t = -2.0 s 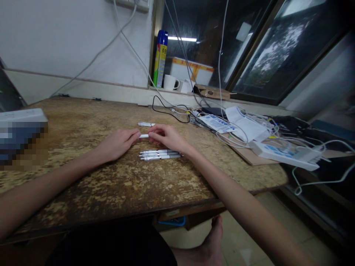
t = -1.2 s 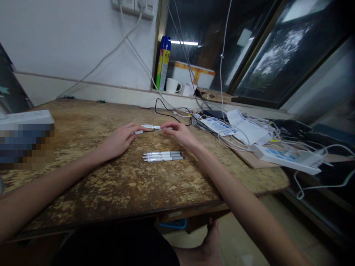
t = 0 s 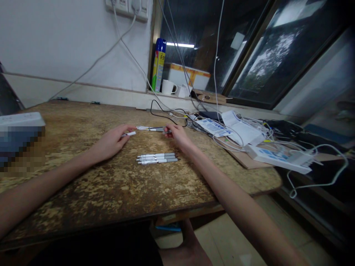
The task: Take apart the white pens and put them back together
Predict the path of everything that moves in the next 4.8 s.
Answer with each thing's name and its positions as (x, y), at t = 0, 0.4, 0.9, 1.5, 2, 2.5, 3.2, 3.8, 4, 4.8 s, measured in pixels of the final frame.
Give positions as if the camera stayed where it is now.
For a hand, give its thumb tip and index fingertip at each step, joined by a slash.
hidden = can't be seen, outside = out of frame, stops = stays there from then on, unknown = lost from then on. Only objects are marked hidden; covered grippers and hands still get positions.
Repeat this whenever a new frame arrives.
thin dark pen refill: (154, 129) (155, 122) (151, 127) (151, 128) (150, 130) (151, 130) (147, 133) stops
gray pen grip section: hidden hidden hidden hidden (164, 136) (165, 136) hidden hidden hidden (159, 129)
left hand: (132, 136)/(137, 131) (132, 137)/(137, 132) (132, 137)/(137, 133) (132, 137)/(138, 133) (131, 138)/(138, 132) (131, 133)/(134, 130) (137, 137)/(142, 134) stops
right hand: (165, 124)/(165, 132) (165, 124)/(164, 129) (162, 129)/(162, 130) (162, 126)/(161, 132) (162, 127)/(161, 136) (163, 124)/(163, 136) (155, 131)/(155, 136) (153, 134)/(153, 140) (152, 135)/(153, 139) (160, 130)/(156, 128)

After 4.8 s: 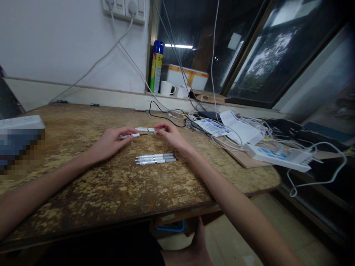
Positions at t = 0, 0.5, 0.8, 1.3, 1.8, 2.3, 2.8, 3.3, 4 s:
white pen: (134, 135) (133, 135) (136, 136) (139, 139) (137, 137) (139, 138) (138, 138) (141, 139) (140, 135)
gray pen grip section: (158, 130) (157, 130) (155, 133) (151, 136) (148, 135) (149, 137) (148, 137) (150, 139) (148, 133)
right hand: (158, 131)/(154, 128) (156, 131)/(154, 129) (152, 134)/(151, 132) (147, 139)/(147, 135) (153, 132)/(151, 131) (151, 132)/(149, 136) (152, 132)/(149, 134) (152, 131)/(148, 136) (152, 130)/(149, 131)

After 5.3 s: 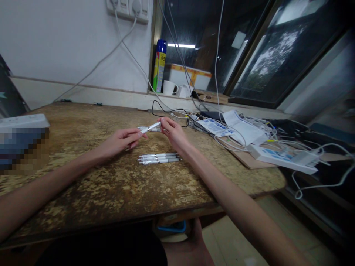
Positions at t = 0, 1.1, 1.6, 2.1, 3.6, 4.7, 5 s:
white pen: (151, 127) (178, 126) (177, 128) (178, 126) (172, 130) (153, 153) (153, 155)
gray pen grip section: hidden (169, 135) (167, 135) (169, 134) (173, 141) hidden hidden
left hand: (143, 134)/(146, 140) (140, 134)/(144, 138) (139, 135)/(144, 139) (140, 137)/(145, 140) (142, 139)/(146, 140) (145, 151)/(146, 151) (145, 150)/(147, 151)
right hand: (160, 119)/(156, 122) (190, 109)/(188, 114) (191, 108)/(187, 113) (192, 106)/(186, 110) (168, 113)/(170, 120) (148, 151)/(148, 151) (156, 138)/(158, 143)

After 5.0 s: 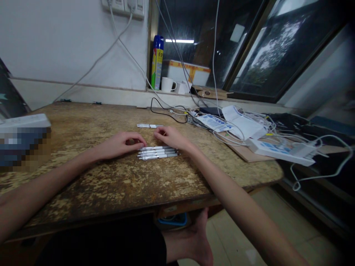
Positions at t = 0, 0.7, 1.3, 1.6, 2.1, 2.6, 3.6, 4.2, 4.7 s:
white pen: (150, 126) (150, 126) (151, 133) (147, 133) (142, 135) (141, 136) stops
gray pen grip section: (160, 128) (160, 128) (160, 133) (155, 134) hidden hidden (149, 137) (149, 136) (153, 131)
left hand: (145, 147)/(147, 148) (143, 143)/(146, 145) (143, 143)/(147, 146) (141, 140)/(145, 138) (141, 138)/(142, 136) (137, 136)/(136, 141) (141, 137)/(143, 140) (141, 138)/(144, 139) (141, 138)/(135, 149)
right hand: (155, 135)/(157, 139) (165, 132)/(161, 128) (164, 133)/(161, 130) (158, 132)/(158, 133) (149, 132)/(149, 138) (147, 134)/(150, 142) (144, 139)/(146, 138) (145, 138)/(146, 140) (145, 136)/(146, 140)

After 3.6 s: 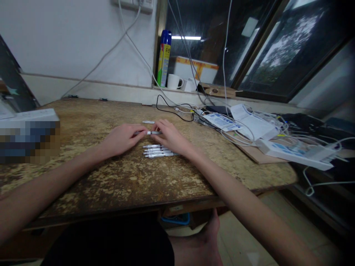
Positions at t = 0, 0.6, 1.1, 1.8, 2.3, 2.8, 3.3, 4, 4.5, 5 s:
white pen: (148, 133) (148, 133) (147, 134) (136, 128) (138, 128) (135, 125) (133, 123) (135, 125) stops
thin dark pen refill: hidden hidden hidden (146, 126) (150, 126) (156, 121) (155, 122) (158, 117) (155, 123) (158, 122)
gray pen grip section: (155, 133) (155, 133) (160, 128) (166, 122) hidden hidden hidden hidden hidden hidden
left hand: (147, 134)/(149, 136) (147, 134)/(150, 136) (147, 134)/(140, 145) (141, 129)/(146, 127) (144, 130)/(148, 125) (141, 126)/(143, 125) stops
right hand: (150, 136)/(152, 134) (151, 134)/(152, 136) (151, 132)/(151, 136) (164, 123)/(161, 122) (158, 123)/(157, 131) (170, 116)/(168, 125) (165, 123)/(164, 123) (168, 117)/(165, 123) (168, 115)/(167, 128) (172, 111)/(170, 126)

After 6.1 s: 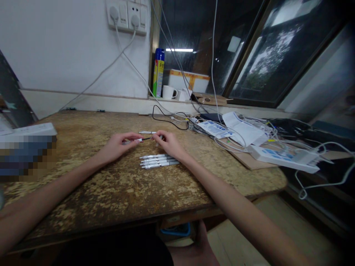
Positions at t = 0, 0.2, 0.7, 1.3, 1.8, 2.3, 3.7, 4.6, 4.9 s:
gray pen grip section: (160, 138) (161, 138) (159, 141) (160, 134) (153, 139) (150, 142) stops
right hand: (153, 135)/(153, 141) (152, 138)/(151, 140) (159, 132)/(154, 140) (156, 135)/(154, 133) (148, 142)/(149, 139) (152, 137)/(150, 137) stops

